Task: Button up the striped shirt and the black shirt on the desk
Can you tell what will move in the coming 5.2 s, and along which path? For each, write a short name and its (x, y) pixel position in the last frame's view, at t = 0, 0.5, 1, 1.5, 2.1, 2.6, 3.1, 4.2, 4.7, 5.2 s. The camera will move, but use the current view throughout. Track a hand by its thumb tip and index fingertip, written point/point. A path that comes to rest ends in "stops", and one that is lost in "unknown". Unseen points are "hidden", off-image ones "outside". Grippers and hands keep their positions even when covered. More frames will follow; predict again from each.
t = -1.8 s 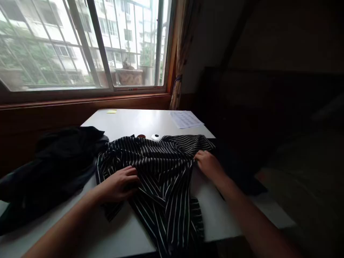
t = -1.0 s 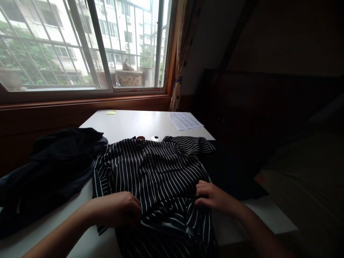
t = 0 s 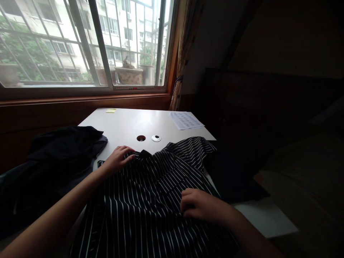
black shirt with white stripes: (156, 202) (155, 201) (152, 196) (152, 193) (153, 191) (153, 188) stops
left hand: (134, 157)/(135, 153) (138, 167)/(139, 165) (136, 159)/(137, 159) (136, 158)/(137, 158) (140, 163)/(142, 161) (139, 161)/(139, 163) (139, 161)/(138, 162) (139, 162)/(136, 160) (141, 164)/(141, 167) (137, 162)/(135, 164)
right hand: (186, 217)/(184, 216) (154, 168)/(150, 158) (149, 153)/(147, 154) (146, 165)/(145, 161) (146, 163)/(144, 161) (146, 161)/(145, 159) (150, 154)/(150, 153) (145, 162)/(142, 161) (146, 161)/(144, 162) (145, 164)/(142, 165)

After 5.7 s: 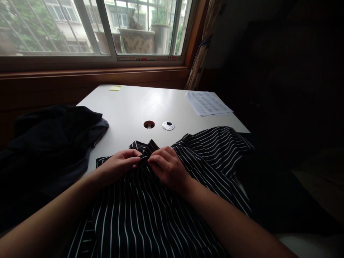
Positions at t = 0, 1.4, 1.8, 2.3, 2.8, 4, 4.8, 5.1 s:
left hand: (141, 159)/(142, 160) (143, 168)/(144, 154) (142, 167)/(140, 156) (143, 162)/(138, 158) (143, 161)/(139, 156) (144, 162)/(141, 154) (142, 159)/(140, 153) (141, 157)/(141, 151)
right hand: (152, 164)/(149, 163) (153, 164)/(150, 165) (153, 165)/(150, 165) (154, 165)/(149, 166) (154, 160)/(152, 160) (155, 164)/(145, 161) (156, 160)/(150, 156) (160, 155)/(154, 152)

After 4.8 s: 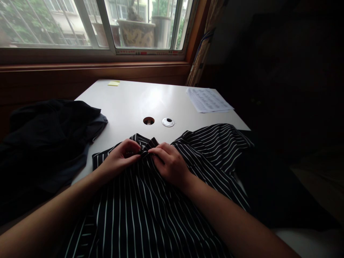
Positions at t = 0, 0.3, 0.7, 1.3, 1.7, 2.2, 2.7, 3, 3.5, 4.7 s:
black shirt with white stripes: (160, 199) (160, 198) (160, 197) (161, 196) (161, 196) (161, 193) (161, 185) (159, 182) (158, 182) (155, 183)
left hand: (142, 155)/(139, 149) (141, 153)/(141, 147) (137, 152)/(140, 149) (141, 157)/(146, 145) (136, 151)/(139, 138) (128, 144)/(127, 132) (121, 141)/(114, 131) (122, 141)/(122, 129) (133, 145)/(138, 137) (130, 143)/(127, 127)
right hand: (156, 156)/(149, 152) (160, 151)/(153, 148) (169, 142)/(164, 139) (172, 143)/(165, 139) (171, 157)/(167, 153) (215, 186)/(206, 172) (199, 144)/(191, 135) (191, 133)/(183, 128) (143, 160)/(142, 152) (144, 158)/(145, 156)

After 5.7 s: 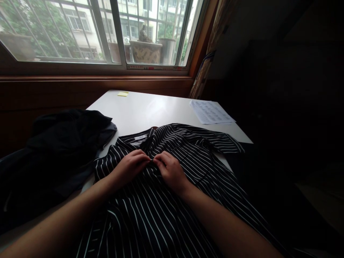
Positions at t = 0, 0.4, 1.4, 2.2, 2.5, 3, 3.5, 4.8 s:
left hand: (149, 162)/(151, 162) (148, 161)/(149, 162) (149, 162)/(149, 165) (149, 165)/(150, 165) (149, 166)/(150, 166) (149, 164)/(148, 165) (148, 163)/(148, 155) (148, 162)/(150, 162)
right hand: (156, 160)/(154, 163) (153, 163)/(152, 163) (151, 168)/(152, 166) (157, 165)/(154, 165) (157, 165)/(154, 165) (156, 166)/(155, 165) (156, 164)/(156, 163) (172, 148)/(170, 150)

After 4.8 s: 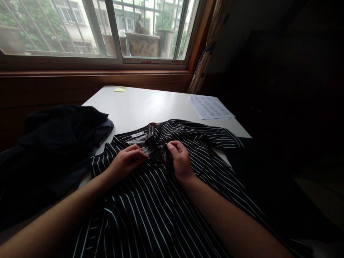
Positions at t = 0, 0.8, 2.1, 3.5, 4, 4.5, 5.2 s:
black shirt with white stripes: (161, 191) (161, 191) (160, 195) (167, 201) (169, 200) (168, 196) (168, 195)
left hand: (146, 159)/(148, 158) (145, 160)/(143, 162) (144, 162)/(144, 163) (147, 162)/(153, 162) (165, 170)/(172, 171) (165, 171)/(166, 171) (162, 173)/(167, 173)
right hand: (170, 144)/(168, 146) (170, 144)/(169, 146) (166, 147)/(163, 152) (167, 177)/(169, 176) (169, 173)/(172, 175) (168, 177)/(174, 178) (171, 173)/(169, 171)

